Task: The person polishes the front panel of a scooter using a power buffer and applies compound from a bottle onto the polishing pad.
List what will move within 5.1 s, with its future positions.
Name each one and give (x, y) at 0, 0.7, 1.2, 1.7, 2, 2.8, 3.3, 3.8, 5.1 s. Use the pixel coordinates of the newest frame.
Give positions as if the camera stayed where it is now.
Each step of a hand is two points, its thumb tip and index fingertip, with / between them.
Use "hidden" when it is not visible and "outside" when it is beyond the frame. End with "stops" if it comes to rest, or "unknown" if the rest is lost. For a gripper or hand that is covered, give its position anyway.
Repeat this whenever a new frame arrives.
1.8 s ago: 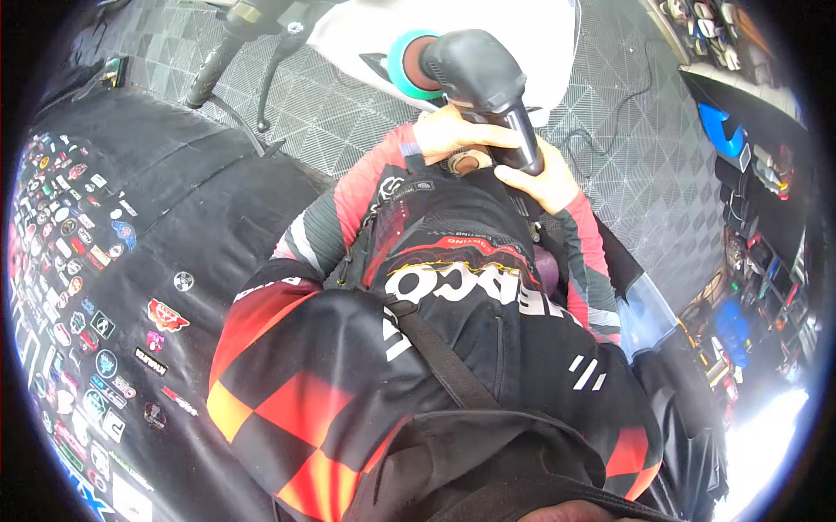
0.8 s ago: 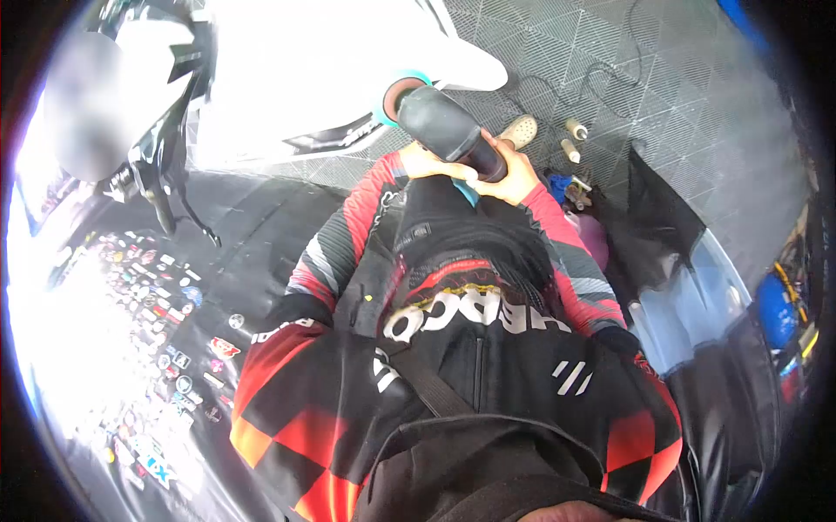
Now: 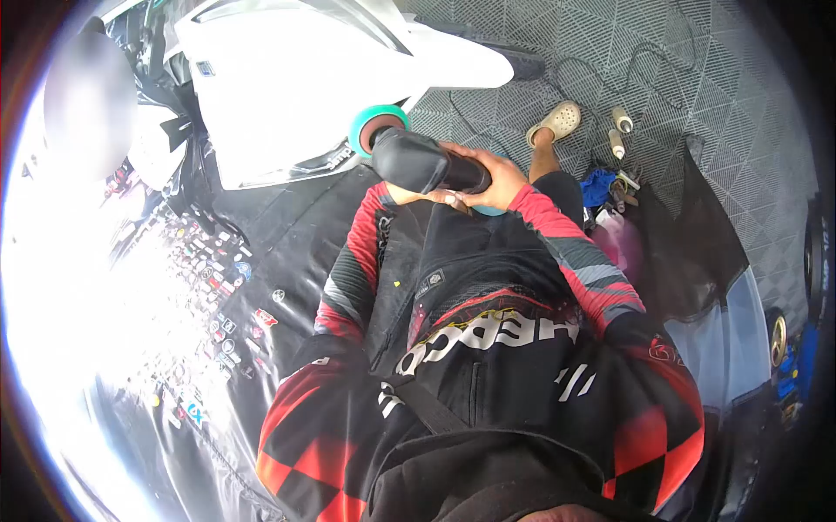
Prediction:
black power buffer with green pad: (413, 157) (485, 102) (368, 176) (314, 150) (429, 92) (472, 93) (450, 97) (399, 97) (323, 119)
left hand: (461, 195)/(472, 149) (509, 148)/(504, 130) (387, 232)/(403, 194) (347, 201)/(355, 163) (466, 143)/(479, 115) (467, 156)/(482, 118) (465, 162)/(469, 108) (414, 162)/(409, 113) (334, 183)/(331, 125)
right hand: (464, 194)/(460, 143) (490, 171)/(484, 160) (398, 231)/(409, 180) (362, 216)/(381, 156) (476, 177)/(481, 129) (497, 170)/(519, 127) (492, 151)/(489, 95) (467, 141)/(447, 80) (373, 158)/(338, 104)

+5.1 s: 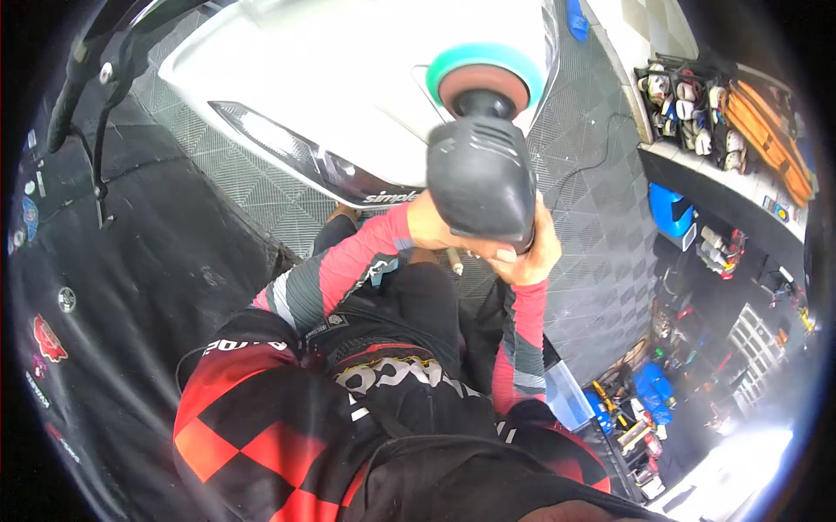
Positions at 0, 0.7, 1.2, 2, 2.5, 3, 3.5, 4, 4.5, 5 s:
black power buffer with green pad: (481, 163) (498, 257) (442, 265) (448, 238) (448, 254) (426, 232) (406, 222) (394, 219) (461, 248) (480, 238)
beige squeeze bottle of compound: (455, 260) (455, 260) (455, 260) hidden hidden (529, 231) (510, 237) (487, 269) hidden hidden
left hand: (504, 257)/(522, 198) (497, 290)/(502, 256) (428, 262)/(436, 254) (435, 259)/(452, 243) (428, 255)/(449, 249) (404, 224)/(428, 219) (382, 218)/(402, 208) (381, 220)/(398, 211) (438, 271)/(464, 240) (448, 270)/(476, 248)
right hand: (474, 235)/(533, 186) (451, 299)/(454, 272) (470, 254)/(481, 241) (501, 240)/(510, 239) (500, 234)/(508, 237) (540, 235)/(533, 230) (513, 244)/(517, 246) (495, 271)/(499, 273) (485, 251)/(505, 234) (446, 267)/(469, 243)

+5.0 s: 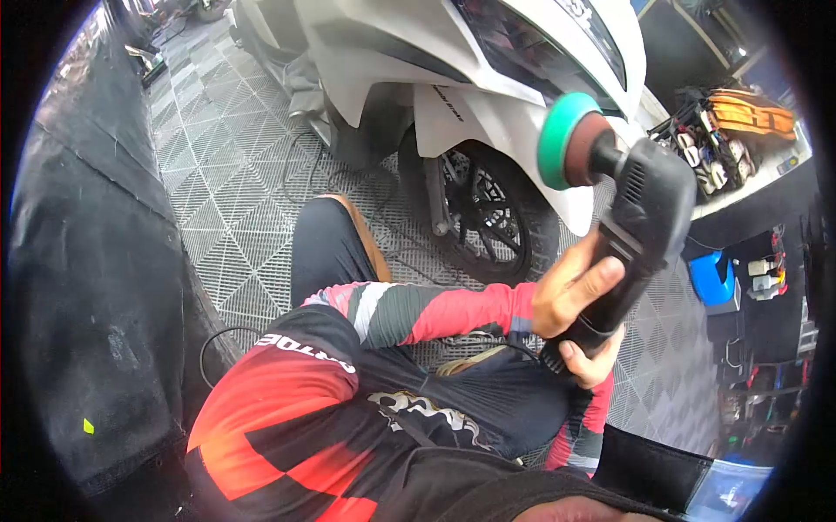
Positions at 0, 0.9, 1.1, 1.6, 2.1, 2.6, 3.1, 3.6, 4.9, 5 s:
black power buffer with green pad: (634, 209) (456, 117) (481, 135) (583, 162) (601, 265) (438, 310) (418, 319) (423, 317) (467, 300) (467, 304)
left hand: (620, 264)/(639, 223) (361, 145)/(510, 74) (385, 160)/(532, 94) (582, 190)/(614, 200) (580, 330)/(605, 268) (413, 306)/(455, 293) (390, 313)/(427, 299) (401, 311)/(441, 298) (438, 293)/(483, 276) (436, 295)/(481, 278)
right hand: (564, 344)/(592, 287) (513, 268)/(545, 164) (527, 272)/(557, 200) (576, 302)/(578, 244) (566, 326)/(568, 290) (560, 350)/(570, 347) (535, 366)/(548, 365) (564, 397)/(571, 400) (541, 354)/(550, 282) (547, 335)/(552, 270)

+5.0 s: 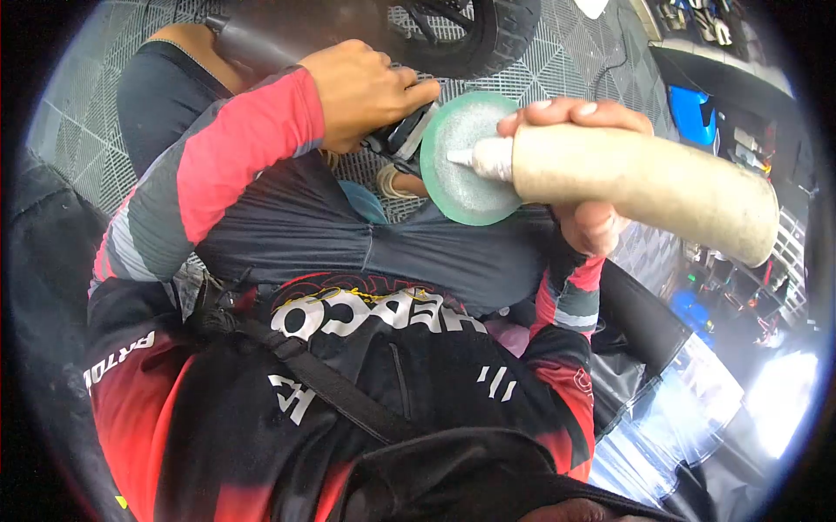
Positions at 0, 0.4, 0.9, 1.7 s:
beige squeeze bottle of compound: (630, 180) (665, 165) (633, 203) (644, 229)
left hand: (352, 118)/(423, 81) (339, 136)/(422, 75) stops
right hand: (580, 242)/(587, 93) (658, 181)/(635, 91) (559, 261)/(569, 125) (581, 275)/(602, 152)

